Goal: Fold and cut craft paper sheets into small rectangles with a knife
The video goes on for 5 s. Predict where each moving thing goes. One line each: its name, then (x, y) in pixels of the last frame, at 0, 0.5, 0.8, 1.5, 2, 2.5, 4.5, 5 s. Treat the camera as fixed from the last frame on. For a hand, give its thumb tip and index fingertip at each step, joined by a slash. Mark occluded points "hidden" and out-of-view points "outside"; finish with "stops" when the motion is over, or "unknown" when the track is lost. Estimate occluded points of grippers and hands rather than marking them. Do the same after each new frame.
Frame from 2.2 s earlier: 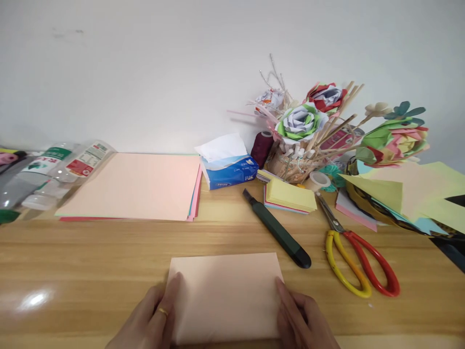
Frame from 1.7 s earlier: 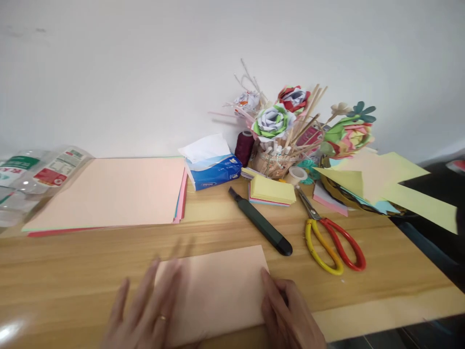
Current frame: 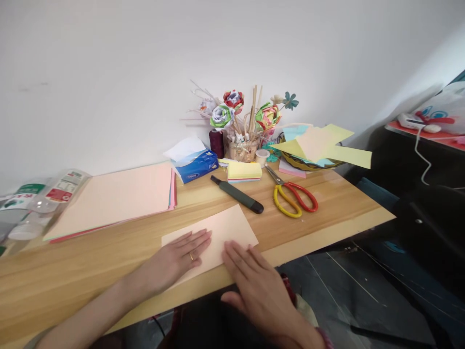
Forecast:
folded peach paper sheet: (211, 240) (209, 240) (207, 243) (206, 246) (217, 230) (202, 238) (191, 244) (199, 254)
left hand: (200, 261)/(215, 239) (215, 269)/(226, 247) (288, 310)/(257, 250) (166, 313)/(174, 288) (194, 309)/(187, 291) (205, 285)/(207, 255) (232, 286)/(215, 239) (150, 257)/(146, 233)
right hand: (220, 293)/(221, 255) (263, 265)/(243, 249) (265, 265)/(246, 249) (257, 266)/(245, 247) (253, 274)/(248, 253) (222, 295)/(207, 277) (224, 279)/(212, 263) (237, 281)/(216, 268)

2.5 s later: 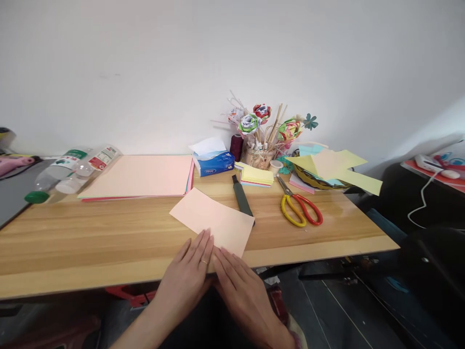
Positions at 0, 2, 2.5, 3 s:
folded peach paper sheet: (214, 223) (201, 228) (207, 238) (212, 258)
left hand: (209, 265)/(216, 238) (234, 270)/(223, 228) (165, 231)/(164, 210) (192, 270)/(207, 257)
right hand: (224, 275)/(213, 257) (227, 265)/(217, 249) (238, 269)/(220, 253) unknown

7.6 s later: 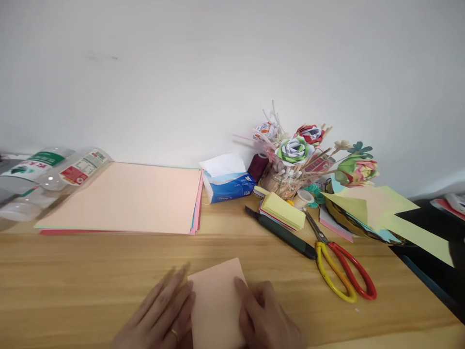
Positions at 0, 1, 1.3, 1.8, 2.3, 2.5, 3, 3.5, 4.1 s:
folded peach paper sheet: (218, 308) (225, 303) (224, 303) (220, 310) (222, 301) (224, 302) (222, 299) (224, 295) (227, 296)
left hand: (181, 315)/(196, 300) (159, 295)/(195, 294) (160, 297)/(194, 295) (162, 296)/(195, 295) (175, 347)/(198, 322) outside/(200, 330) outside/(196, 324) (177, 347)/(200, 327) (210, 346)/(216, 326)
right hand: (253, 304)/(237, 280) outside/(199, 333) outside/(197, 339) outside/(229, 324) (248, 339)/(246, 277) (256, 299)/(242, 266) outside/(241, 320) outside/(203, 294) (229, 330)/(227, 257)

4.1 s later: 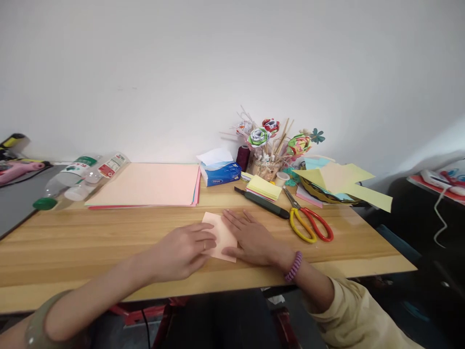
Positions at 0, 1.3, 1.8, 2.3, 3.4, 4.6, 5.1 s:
folded peach paper sheet: (219, 236) (228, 262) (226, 267) (215, 279) (221, 285) (221, 257) (222, 252)
left hand: (208, 255)/(213, 251) (215, 260)/(225, 267) (226, 263)/(225, 277) (205, 270)/(202, 245) (194, 275)/(194, 274) (225, 252)/(232, 250) (238, 256)/(243, 237)
right hand: (221, 253)/(220, 218) (231, 262)/(220, 257) (229, 266)/(213, 261) (232, 268)/(226, 280) (260, 265)/(259, 266) (245, 278)/(235, 274) (248, 293)/(238, 270)

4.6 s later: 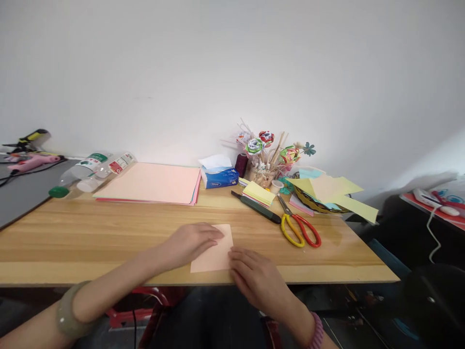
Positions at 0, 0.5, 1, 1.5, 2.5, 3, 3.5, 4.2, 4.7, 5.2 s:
dark green utility knife: (257, 207) (257, 207) (254, 203) (252, 205) (273, 296) (260, 304) (259, 304) (258, 304) (265, 305) (265, 306)
left hand: (217, 244)/(224, 244) (229, 252)/(235, 236) (234, 262)/(234, 223) (231, 238)/(238, 230) (227, 240)/(235, 229) (228, 242)/(236, 230) (228, 249)/(238, 239) (227, 256)/(237, 239) (227, 260)/(239, 244) (227, 257)/(238, 239)
right hand: (234, 269)/(225, 266) (236, 284)/(228, 262) (257, 211)/(259, 202) (255, 211)/(256, 201) (288, 318)/(270, 282) (278, 328)/(258, 298) (276, 330)/(257, 299) (275, 333)/(255, 298) (283, 332)/(262, 298) (283, 335)/(261, 301)

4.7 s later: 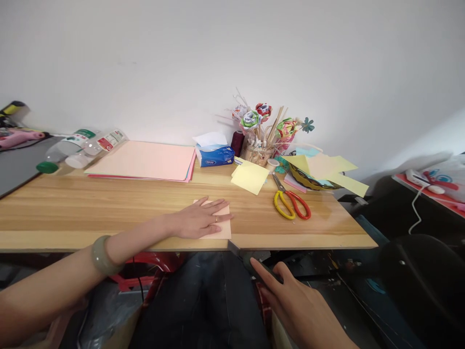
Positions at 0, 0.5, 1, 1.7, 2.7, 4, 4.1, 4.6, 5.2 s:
folded peach paper sheet: (211, 219) (211, 219) (211, 219) hidden (211, 219) (208, 204) stops
dark green utility knife: (255, 265) (255, 265) (255, 264) (247, 262) (248, 255) (242, 220) (241, 219) (240, 213) (236, 196)
right hand: (270, 286)/(253, 261) (270, 288)/(252, 262) (269, 286)/(254, 260) (261, 283)/(246, 257) (256, 274)/(243, 247) (247, 234)/(237, 214) (247, 234)/(237, 214) (244, 225)/(235, 206) (240, 207)/(234, 193)

